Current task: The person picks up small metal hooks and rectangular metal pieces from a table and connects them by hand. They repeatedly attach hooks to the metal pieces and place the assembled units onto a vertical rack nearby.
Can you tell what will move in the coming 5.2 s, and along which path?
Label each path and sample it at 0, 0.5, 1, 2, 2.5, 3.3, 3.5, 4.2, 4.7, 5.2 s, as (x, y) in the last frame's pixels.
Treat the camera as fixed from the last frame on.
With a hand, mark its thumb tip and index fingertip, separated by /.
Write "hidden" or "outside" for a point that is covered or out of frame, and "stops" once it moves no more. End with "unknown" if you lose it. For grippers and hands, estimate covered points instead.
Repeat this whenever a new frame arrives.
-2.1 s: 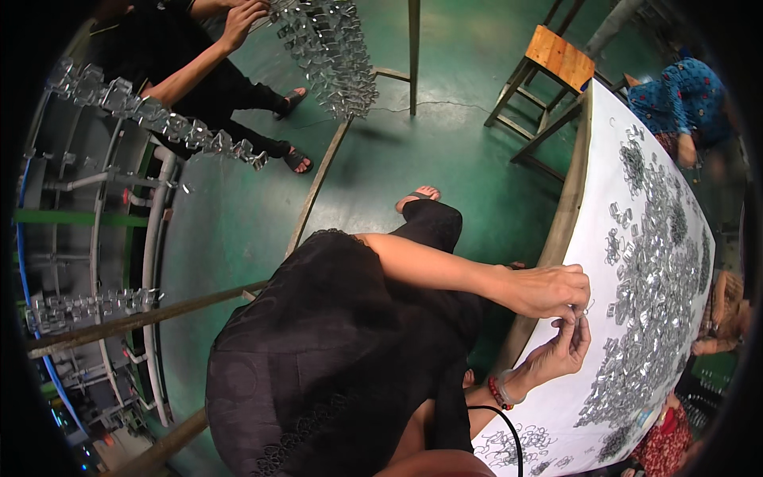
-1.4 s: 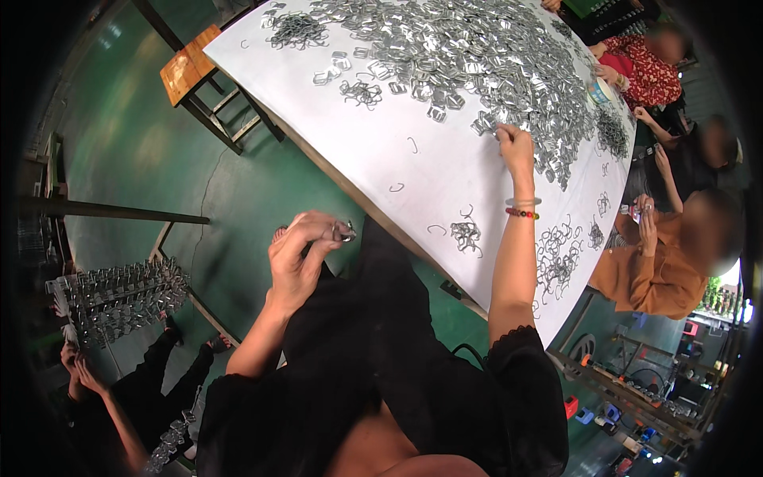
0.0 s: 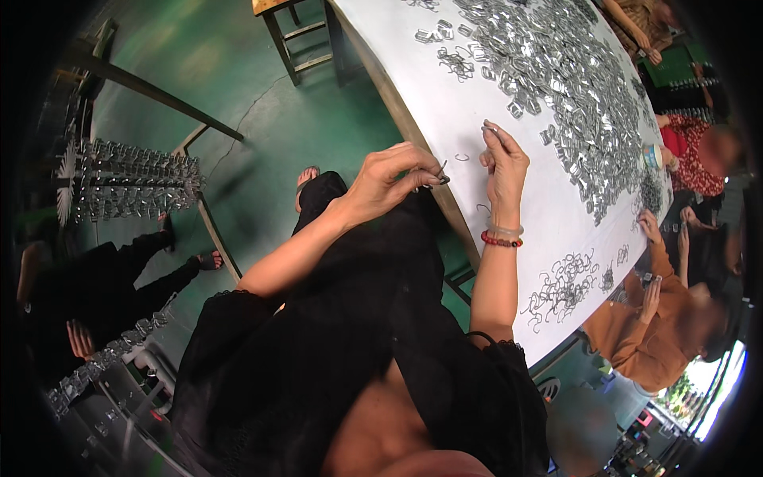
chain of linked metal buckles and hooks: (439, 179) (435, 168) (432, 176) (408, 213) (417, 215) (415, 198) (414, 206) (409, 205) (422, 191) (435, 193)
rectangular metal buckle: (489, 129) (448, 146) (446, 158) hidden hidden hidden hidden hidden hidden hidden
left hand: (432, 180)/(434, 171) (432, 171)/(430, 163) (431, 177)/(429, 167) (454, 100)/(445, 97) (481, 113)/(481, 108) (461, 80)/(458, 61) (471, 85)/(471, 79) (457, 123)/(458, 119) (437, 142)/(435, 141) (441, 175)/(444, 167)
right hand: (484, 136)/(484, 126) (447, 152)/(452, 125) (450, 167)/(452, 143) (410, 218)/(405, 205) (420, 223)/(418, 212) (416, 209)/(413, 197) (420, 211)/(415, 199) (415, 213)/(412, 201) (436, 192)/(437, 176) (452, 187)/(457, 173)

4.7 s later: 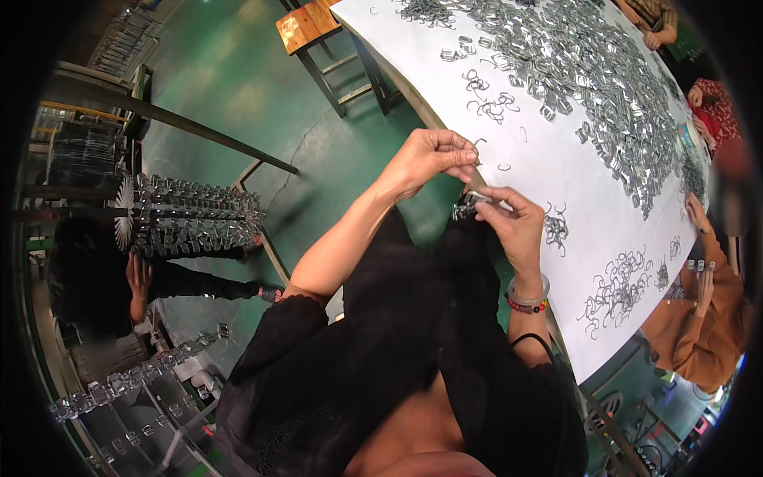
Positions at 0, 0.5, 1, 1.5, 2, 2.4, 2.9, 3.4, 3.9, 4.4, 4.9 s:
chain of linked metal buckles and hooks: (467, 205) (479, 206) (472, 206) (479, 198) (483, 196) (470, 187) (476, 217) (468, 222) (464, 195) (474, 195) (475, 201)
rectangular metal buckle: hidden hidden hidden (562, 149) (495, 183) hidden hidden hidden hidden hidden hidden
left hand: (475, 156)/(474, 157) (483, 188)/(483, 179) (469, 209)/(465, 208) (472, 200)/(471, 193) (480, 197)/(480, 190) (458, 111)/(457, 107) (534, 175)/(536, 171) (494, 103)/(490, 100) (487, 105)/(486, 101) (480, 180)/(481, 175) (514, 171)/(520, 169)
right hand: (481, 204)/(480, 189) (495, 198)/(498, 185) (603, 152)/(601, 155) (562, 150)/(566, 142) (498, 190)/(501, 175) (479, 196)/(478, 184) (480, 222)/(480, 212) (474, 227)/(474, 214) (477, 198)/(477, 184) (496, 186)/(500, 172) (481, 205)/(482, 195)

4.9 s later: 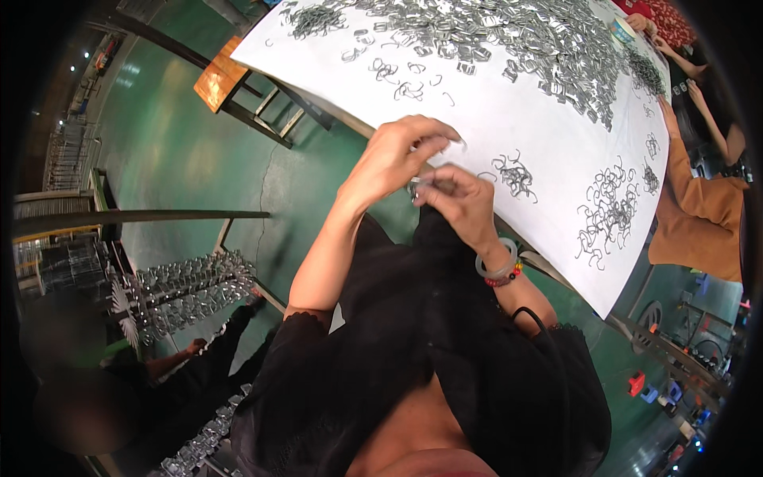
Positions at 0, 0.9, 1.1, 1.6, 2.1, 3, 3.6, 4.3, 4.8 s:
chain of linked metal buckles and hooks: (416, 188) (407, 198) (412, 181) (439, 146) (422, 160) (403, 183) (405, 172) (398, 170) (398, 166)
rectangular metal buckle: hidden hidden hidden hidden hidden (449, 103) (405, 159) hidden hidden
left hand: (443, 144)/(448, 139) (425, 87)/(427, 85) (411, 94)/(411, 93) (428, 164)/(416, 153) (409, 167)/(410, 162) (394, 179)/(393, 175) (403, 187)/(397, 170) (410, 78)/(410, 77) (365, 146)/(364, 140)
right hand: (424, 190)/(421, 181) (416, 200)/(412, 194) (420, 179)/(417, 171) (449, 140)/(450, 132) (502, 103)/(493, 92) (454, 109)/(452, 98) (412, 166)/(411, 152) (404, 174)/(401, 163) (401, 157)/(399, 143)

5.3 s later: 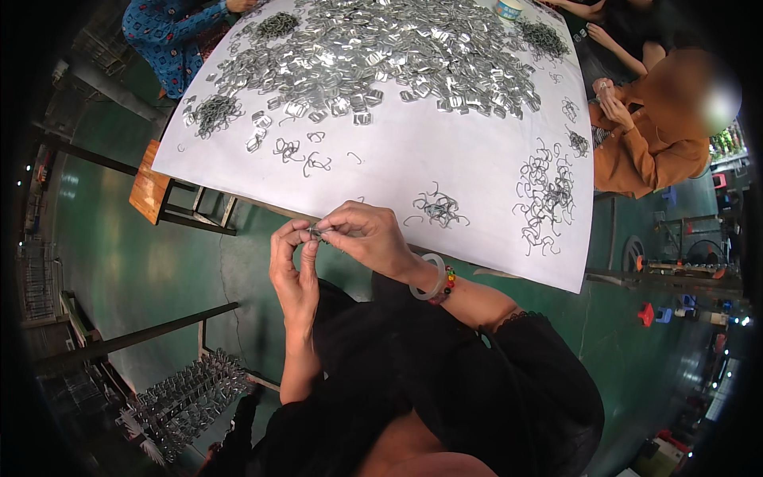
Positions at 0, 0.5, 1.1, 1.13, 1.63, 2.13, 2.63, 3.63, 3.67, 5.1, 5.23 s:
chain of linked metal buckles and hooks: (316, 233) (320, 223) (326, 236) (323, 239) (321, 239) (314, 246) (320, 235) (307, 254) (305, 255) (337, 262) (331, 266)
rectangular metal buckle: hidden hidden (441, 114) (420, 125) (314, 224) hidden hidden hidden hidden hidden hidden
rectangular metal buckle: hidden hidden hidden hidden hidden hidden hidden hidden hidden (438, 107) (395, 145)
left hand: (312, 239)/(311, 235) (318, 228)/(317, 225) (308, 241)/(304, 237) (308, 241)/(304, 236) (321, 246)/(314, 239) (295, 145)/(294, 141) (299, 130)/(299, 126) (270, 189)/(268, 187) (273, 198)/(268, 194) (327, 260)/(322, 258) (327, 262)/(322, 260)
right hand: (329, 234)/(323, 226) (343, 223)/(331, 206) (434, 117)/(439, 110) (422, 124)/(426, 115) (323, 228)/(314, 215) (328, 250)/(317, 241) (324, 230)/(313, 222) (306, 220)/(298, 202) (305, 220)/(297, 202) (442, 112)/(431, 103) (393, 154)/(390, 148)

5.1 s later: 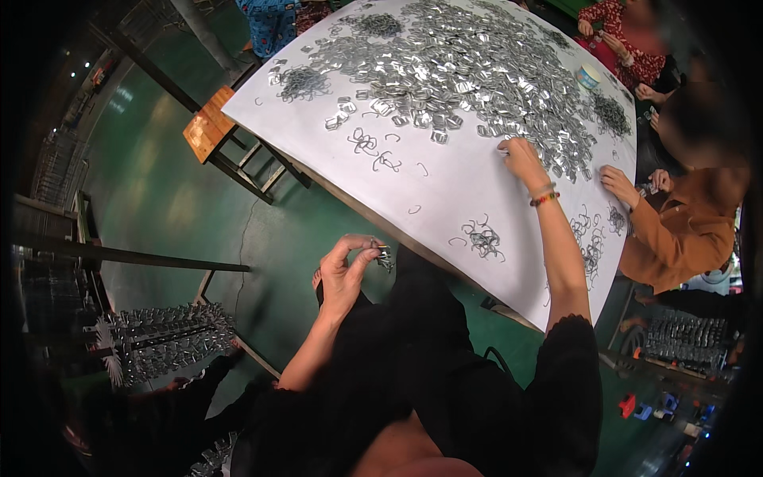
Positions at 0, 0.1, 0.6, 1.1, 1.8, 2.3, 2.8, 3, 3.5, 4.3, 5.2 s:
chain of linked metal buckles and hooks: (383, 255) (377, 257) (376, 238) (383, 224) (384, 237) (389, 267) (368, 261) (361, 255) (354, 245) (299, 234) (302, 254)
rectangular metal buckle: (503, 148) (462, 170) (382, 224) (384, 218) hidden hidden hidden hidden hidden hidden hidden
left hand: (374, 250)/(370, 247) (374, 252)/(370, 249) (377, 247)/(372, 242) (381, 238)/(376, 233) (394, 140)/(391, 137) (466, 180)/(466, 171) (357, 138)/(359, 132) (349, 128)/(353, 121) (332, 198)/(334, 192) (257, 202)/(253, 197) (275, 223)/(270, 213)
right hand: (505, 154)/(498, 143) (457, 177)/(455, 171) (386, 231)/(380, 216) (387, 221)/(383, 208) (391, 240)/(388, 231) (398, 264)/(395, 251) (376, 264)/(371, 256) (368, 256)/(362, 249) (358, 216)/(354, 202) (428, 125)/(428, 124) (298, 181)/(289, 159)

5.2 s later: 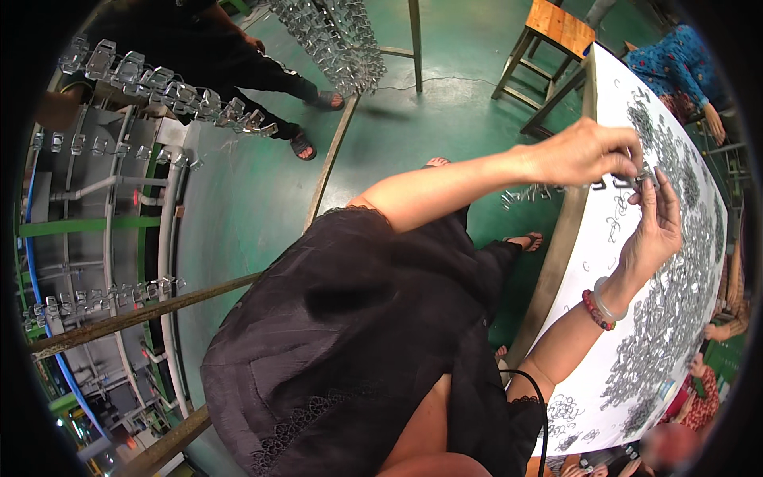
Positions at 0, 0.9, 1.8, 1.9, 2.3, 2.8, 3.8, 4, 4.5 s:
chain of linked metal buckles and hooks: (584, 186) (562, 227) (571, 237) (569, 233) (580, 234) (591, 243) (92, 197) (95, 192) (118, 175)
left hand: (631, 171)/(634, 164) (608, 206)/(611, 201) (618, 184)/(616, 182) (628, 183)/(627, 180) (624, 192)/(620, 187) (611, 233)/(618, 226) unknown
right hand: (646, 180)/(656, 169) (564, 252)/(576, 243) (553, 248)/(561, 240) (557, 244)/(565, 236) (594, 241)/(599, 233) (613, 243)/(623, 236) (553, 181)/(552, 176) (561, 186)/(562, 180) (553, 179)/(553, 172)

